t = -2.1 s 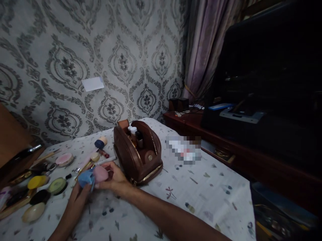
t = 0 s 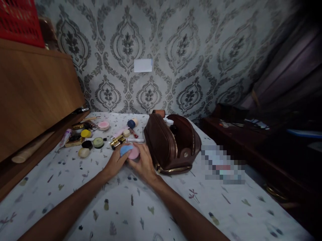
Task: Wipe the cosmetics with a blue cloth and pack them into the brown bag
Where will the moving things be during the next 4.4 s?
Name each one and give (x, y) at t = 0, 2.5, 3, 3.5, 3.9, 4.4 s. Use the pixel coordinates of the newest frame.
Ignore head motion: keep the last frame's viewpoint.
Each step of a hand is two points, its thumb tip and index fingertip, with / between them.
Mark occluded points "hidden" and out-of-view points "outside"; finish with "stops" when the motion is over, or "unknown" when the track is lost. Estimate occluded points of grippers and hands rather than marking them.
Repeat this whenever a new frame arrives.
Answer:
blue cloth: (126, 150) (165, 160) (167, 161) (166, 162) (166, 163) (142, 158)
small pink jar: (133, 153) hidden (169, 142) (172, 143) (176, 143) (176, 143)
left hand: (130, 150)/(132, 146) (156, 158)/(180, 151) (156, 158)/(180, 152) (154, 156)/(178, 152) (155, 155)/(180, 151) (135, 160)/(151, 155)
right hand: (129, 157)/(131, 144) (164, 134)/(167, 131) (166, 131)/(168, 130) (171, 141)/(172, 141) (192, 189)/(183, 164) (190, 183)/(184, 168)

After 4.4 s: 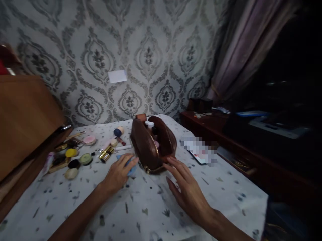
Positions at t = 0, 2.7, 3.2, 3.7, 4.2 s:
blue cloth: (129, 165) hidden (67, 162) (73, 163) (71, 165)
square gold and black compact: (59, 163) hidden hidden hidden (73, 178)
right hand: (170, 177)/(163, 166) (111, 183)/(105, 182) (110, 181)/(104, 183) (95, 194)/(89, 197) (87, 187)/(84, 172)

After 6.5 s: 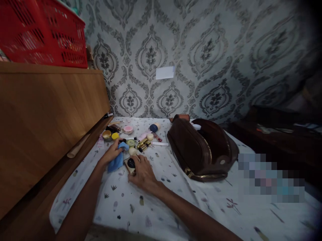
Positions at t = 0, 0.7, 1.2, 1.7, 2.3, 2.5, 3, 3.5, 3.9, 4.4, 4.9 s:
blue cloth: (117, 159) (140, 157) (150, 156) (145, 159) (149, 160) (150, 161) (148, 156) (162, 154) (156, 150) (156, 151) (165, 157)
square gold and black compact: (131, 165) (153, 161) (157, 159) (155, 159) (158, 156) (158, 157) (156, 156) (165, 160) (161, 156) (161, 158) (166, 164)
left hand: (123, 148)/(125, 141) (145, 146)/(146, 141) (154, 153)/(155, 150) (148, 146)/(148, 148) (148, 148)/(151, 146) (153, 150)/(153, 148) (150, 151)/(151, 146) (155, 159)/(165, 151) (150, 156)/(156, 146) (150, 155)/(157, 146) (155, 161)/(167, 153)
right hand: (132, 175)/(131, 159) (152, 170)/(154, 152) (155, 167)/(159, 149) (156, 167)/(157, 154) (161, 161)/(160, 154) (162, 162)/(161, 153) (163, 162)/(161, 158) (163, 161)/(164, 162) (163, 162)/(165, 162) (163, 161)/(163, 161) (162, 162)/(164, 164)

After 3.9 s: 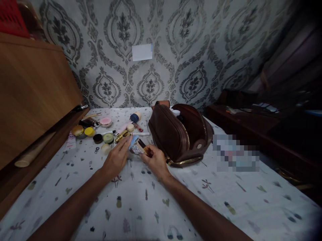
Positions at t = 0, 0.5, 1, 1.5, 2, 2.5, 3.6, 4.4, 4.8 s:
blue cloth: (133, 142) (132, 143) (141, 149) (136, 146) (132, 150) (140, 153) (128, 154) (121, 157) (130, 161)
square gold and black compact: (140, 147) (139, 150) (145, 156) (143, 150) (141, 149) (140, 146) (136, 151) (136, 150) (142, 154)
left hand: (126, 150)/(133, 137) (126, 149)/(133, 137) (132, 155)/(143, 144) (129, 154)/(136, 141) (125, 153)/(132, 151) (135, 158)/(142, 154) (125, 149)/(131, 147) (125, 145)/(124, 145) (135, 154)/(134, 153)
right hand: (141, 154)/(144, 154) (141, 153)/(142, 153) (140, 154)/(143, 155) (140, 151)/(141, 143) (148, 143)/(141, 143) (147, 145)/(140, 143) (141, 149)/(136, 147) (142, 153)/(141, 142) (136, 156)/(138, 145)

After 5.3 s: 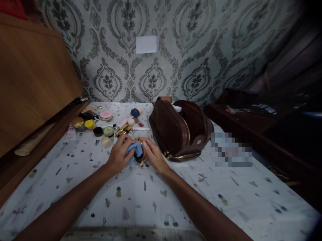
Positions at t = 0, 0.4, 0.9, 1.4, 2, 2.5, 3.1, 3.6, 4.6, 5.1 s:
blue cloth: (134, 150) (129, 152) (128, 157) (127, 154) (127, 160) (151, 152) (186, 141) (186, 142) stops
square gold and black compact: (140, 153) (140, 153) (142, 144) (139, 144) (138, 141) (147, 135) (207, 104) (202, 114) hidden hidden
left hand: (134, 147)/(136, 145) (130, 143)/(131, 145) (133, 139)/(136, 135) (130, 136)/(133, 133) (133, 139)/(133, 137) unknown
right hand: (142, 142)/(136, 139) (142, 143)/(139, 138) (149, 137)/(146, 131) (143, 142)/(145, 140) (144, 144)/(148, 138) (149, 144)/(154, 129) (209, 108)/(209, 97) (204, 120)/(196, 111) (188, 127)/(185, 119) unknown

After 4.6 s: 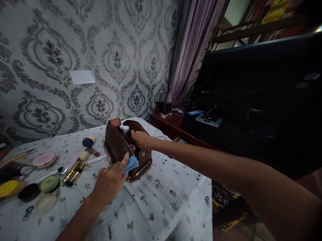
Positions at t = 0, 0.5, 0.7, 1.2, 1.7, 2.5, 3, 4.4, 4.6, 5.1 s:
blue cloth: (131, 164) (131, 165) (131, 165) (132, 165) (132, 164) (129, 170) (73, 195) outside outside outside
left hand: (124, 167)/(130, 155) (123, 167)/(130, 155) (123, 168)/(129, 155) (124, 168)/(130, 154) (126, 167)/(130, 153) (123, 174)/(125, 155) (66, 189)/(69, 174) outside outside outside

